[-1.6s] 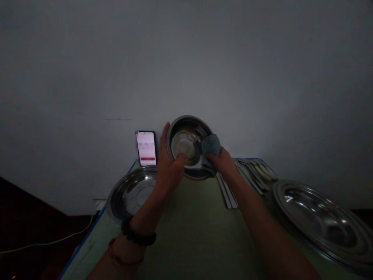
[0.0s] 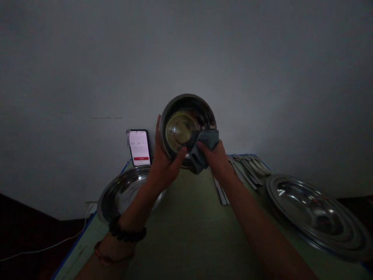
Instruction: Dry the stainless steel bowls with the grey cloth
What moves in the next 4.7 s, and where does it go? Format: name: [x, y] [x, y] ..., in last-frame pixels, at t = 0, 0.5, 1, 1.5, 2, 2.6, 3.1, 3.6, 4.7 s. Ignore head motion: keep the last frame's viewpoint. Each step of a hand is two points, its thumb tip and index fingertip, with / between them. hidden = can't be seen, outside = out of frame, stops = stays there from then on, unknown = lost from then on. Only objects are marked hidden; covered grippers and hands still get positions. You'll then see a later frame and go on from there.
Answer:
small stainless steel bowl: [188, 131] [190, 162] [185, 129] [188, 160] [175, 142] [187, 169] [184, 167] [181, 137] [184, 159]
grey cloth: [202, 149] [210, 151] [195, 154] [209, 149] [198, 147] [206, 156] [203, 151] [201, 152] [207, 146]
left hand: [188, 150]/[166, 115] [181, 164]/[189, 133] [183, 149]/[167, 115] [182, 162]/[177, 125] [161, 137]/[150, 121] [180, 151]/[182, 138] [178, 148]/[181, 137] [174, 146]/[158, 121] unknown
right hand: [199, 143]/[208, 139] [201, 149]/[205, 147] [194, 146]/[195, 146] [203, 145]/[209, 143] [187, 160]/[208, 131] [203, 152]/[204, 147] [199, 145]/[204, 148] [199, 143]/[198, 142] [201, 141]/[204, 147]

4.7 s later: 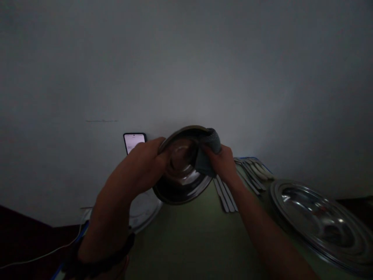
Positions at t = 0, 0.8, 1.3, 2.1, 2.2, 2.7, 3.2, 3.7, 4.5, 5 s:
small stainless steel bowl: [184, 164] [182, 164] [184, 196] [187, 164] [183, 168] [185, 181] [188, 137] [185, 158] [188, 138] [190, 163]
grey cloth: [207, 150] [206, 145] [185, 156] [205, 139] [200, 141] [200, 147] [208, 149] [216, 142] [208, 149] [216, 141]
right hand: [202, 145]/[204, 151] [204, 150]/[204, 152] [186, 163]/[183, 147] [207, 147]/[205, 139] [205, 150]/[202, 143] [196, 151]/[200, 145] [203, 143]/[203, 148] [209, 146]/[210, 145] [205, 143]/[202, 147] [209, 146]/[210, 147]

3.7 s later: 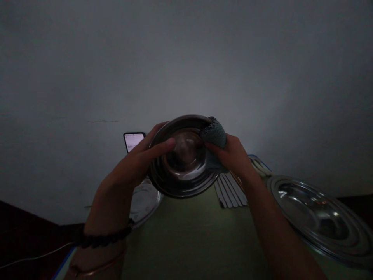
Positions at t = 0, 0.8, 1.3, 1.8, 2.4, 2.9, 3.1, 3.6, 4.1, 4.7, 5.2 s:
small stainless steel bowl: [184, 156] [187, 136] [189, 160] [183, 136] [185, 145] [180, 158] [181, 158] [183, 174] [178, 143] [183, 164] [182, 144]
grey cloth: [214, 140] [206, 147] [214, 139] [211, 141] [209, 143] [202, 145] [204, 145] [205, 143] [202, 147] [205, 151] [201, 149]
left hand: [174, 141]/[178, 126] [171, 123]/[157, 105] [183, 146]/[185, 128] [166, 124]/[158, 110] [173, 135]/[174, 122] [171, 133]/[175, 126] [173, 132]/[178, 125] [180, 143]/[188, 139] [166, 124]/[168, 118] [176, 135]/[182, 134] [170, 124]/[173, 115]
right hand: [207, 144]/[208, 143] [203, 141]/[201, 145] [208, 144]/[209, 145] [205, 138]/[201, 143] [203, 149]/[207, 140] [196, 160]/[207, 125] [199, 160]/[207, 126] [196, 150]/[203, 143] [199, 147]/[201, 143] [199, 160]/[203, 144] [192, 156]/[202, 144]

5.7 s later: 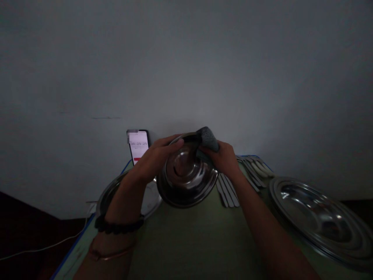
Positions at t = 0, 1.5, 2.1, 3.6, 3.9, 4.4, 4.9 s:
small stainless steel bowl: [186, 170] [180, 138] [182, 166] [181, 142] [184, 136] [179, 165] [188, 173]
grey cloth: [207, 144] [200, 149] [205, 142] [204, 150] [207, 148] [201, 143] [209, 146]
left hand: [184, 140]/[193, 135] [168, 126]/[168, 114] [178, 139]/[182, 131] [164, 131]/[164, 141] [168, 132]/[166, 131] [171, 143]/[166, 150] [180, 149]/[174, 158]
right hand: [200, 147]/[204, 149] [194, 147]/[191, 151] [200, 152]/[203, 154] [197, 146]/[198, 150] [196, 150]/[199, 149] [198, 154]/[197, 142] [203, 149]/[204, 146]

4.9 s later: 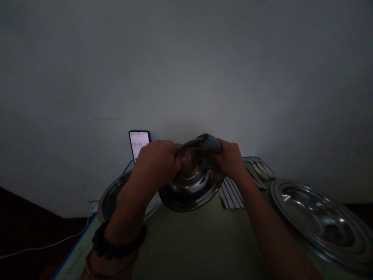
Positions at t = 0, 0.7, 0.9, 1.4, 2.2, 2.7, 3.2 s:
small stainless steel bowl: [190, 175] [188, 139] [188, 142] [185, 165] [185, 158] [192, 137] [184, 159]
grey cloth: [210, 148] [206, 153] [211, 148] [207, 141] [212, 140] [216, 144] [213, 141]
left hand: [182, 151]/[176, 159] [167, 129]/[168, 133] [177, 137]/[176, 137] [185, 142]/[190, 138] [178, 147]/[179, 135] [176, 128]/[172, 119] [180, 142]/[183, 128]
right hand: [204, 151]/[206, 148] [202, 147]/[201, 151] [204, 150]/[206, 148] [204, 145]/[207, 147] [205, 148]/[207, 151] [207, 141]/[204, 148] [204, 149]/[206, 150]

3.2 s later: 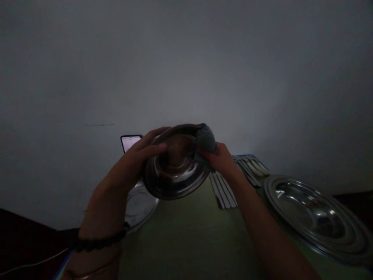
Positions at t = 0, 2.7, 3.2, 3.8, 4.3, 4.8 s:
small stainless steel bowl: [177, 161] hidden [196, 152] [194, 152] [181, 146] [180, 148]
grey cloth: [205, 142] [210, 135] [183, 152] [204, 145] [167, 157] [206, 152]
right hand: [197, 150]/[199, 151] [220, 132]/[203, 123] [174, 161]/[159, 146] [191, 157]/[193, 139] [161, 179]/[151, 153] [197, 160]/[196, 162]

